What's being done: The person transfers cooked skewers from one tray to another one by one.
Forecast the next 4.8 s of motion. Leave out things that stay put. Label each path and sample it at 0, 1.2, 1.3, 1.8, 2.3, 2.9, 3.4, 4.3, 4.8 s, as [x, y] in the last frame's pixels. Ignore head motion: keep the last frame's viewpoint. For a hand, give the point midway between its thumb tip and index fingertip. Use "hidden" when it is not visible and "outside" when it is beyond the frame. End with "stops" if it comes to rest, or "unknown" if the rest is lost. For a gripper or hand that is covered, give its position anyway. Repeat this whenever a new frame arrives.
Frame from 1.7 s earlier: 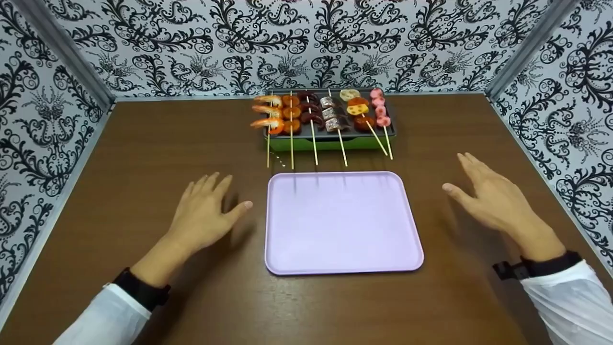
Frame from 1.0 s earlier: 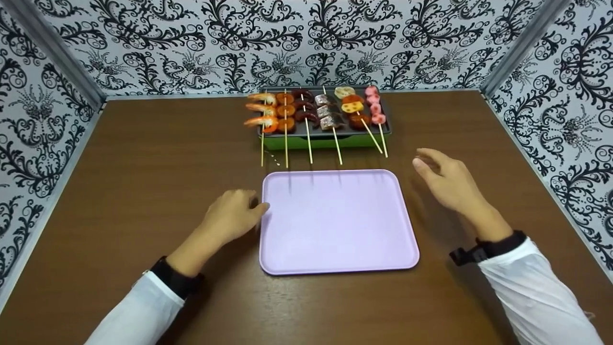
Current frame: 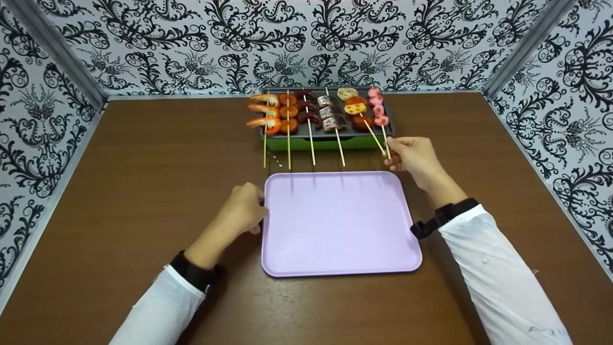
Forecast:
pink meatball skewer: [380, 116] [394, 112] [400, 112] [416, 126] [420, 159] [400, 202] [398, 218] [403, 224] [403, 224]
right hand: [388, 145] [401, 142] [406, 143] [424, 163] [430, 203] [413, 249] [410, 264] [415, 268] [424, 235]

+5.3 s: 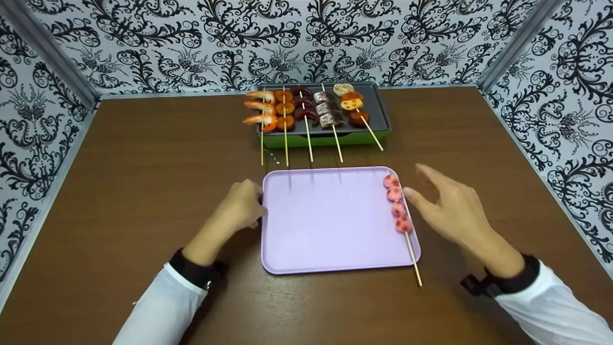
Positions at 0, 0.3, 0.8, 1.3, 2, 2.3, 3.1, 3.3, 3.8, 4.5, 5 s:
lotus root and mixed vegetable skewer: [355, 109] [355, 109] [355, 109] [355, 109] [356, 109] [359, 100] [385, 127] [391, 143] [381, 190] [376, 211] [376, 211]
right hand: [414, 182] [402, 165] [384, 143] [375, 134] [370, 135] [374, 131] [397, 172] [397, 191] [394, 237] [390, 256] [391, 260]

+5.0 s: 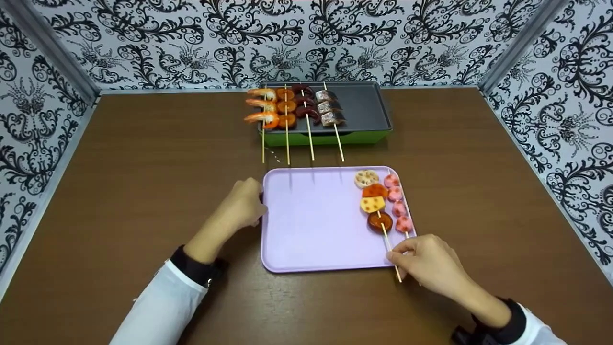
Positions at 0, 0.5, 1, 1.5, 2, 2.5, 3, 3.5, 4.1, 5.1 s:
silver fish skewer: [332, 117] [332, 117] [332, 117] [332, 117] [332, 117] [332, 117] [333, 117] [333, 115] [342, 113] [365, 168]
right hand: [391, 260] [391, 264] [400, 226] [372, 172] [344, 155] [343, 139] [339, 144] [337, 142] [350, 145] [373, 212]

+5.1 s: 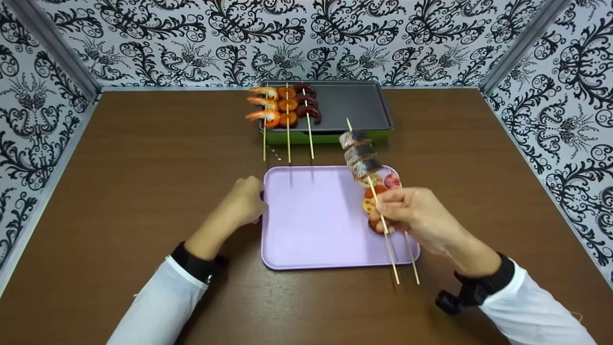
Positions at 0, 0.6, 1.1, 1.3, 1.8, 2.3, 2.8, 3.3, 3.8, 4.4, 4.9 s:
silver fish skewer: [366, 167] [358, 198] [357, 203] [359, 205] [358, 211] [358, 214] [358, 216] [353, 219] stops
right hand: [373, 210] [368, 239] [367, 244] [367, 246] [365, 250] [363, 258] [364, 260] [359, 263] [373, 234] [407, 195] [406, 201]

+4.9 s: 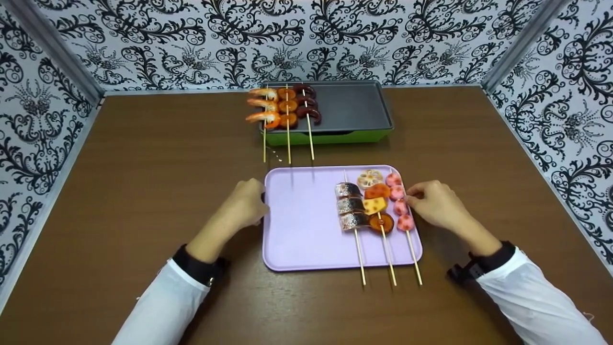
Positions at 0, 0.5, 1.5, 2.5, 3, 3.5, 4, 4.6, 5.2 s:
dark red octopus tentacle skewer: [307, 110] [307, 110] [307, 110] [309, 111] [311, 105] [313, 95] [320, 88] [320, 127] [323, 180]
left hand: [265, 210] [266, 210] [299, 148] [321, 136] [328, 134] [329, 128] [332, 138] [331, 191] [332, 246]

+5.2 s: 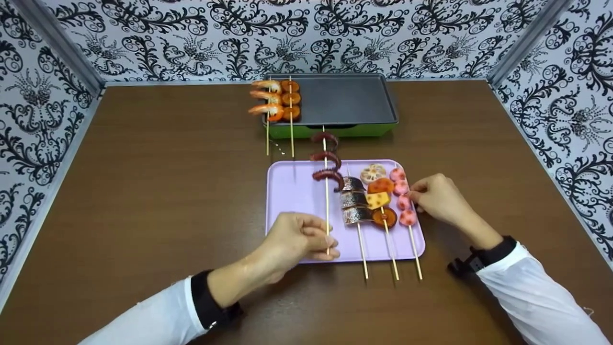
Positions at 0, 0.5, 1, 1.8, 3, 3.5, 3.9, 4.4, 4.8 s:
dark red octopus tentacle skewer: [327, 173] [332, 197] [331, 209] stops
left hand: [335, 240] [340, 263] [341, 272] [337, 277] [315, 162] [297, 132] [300, 129] stops

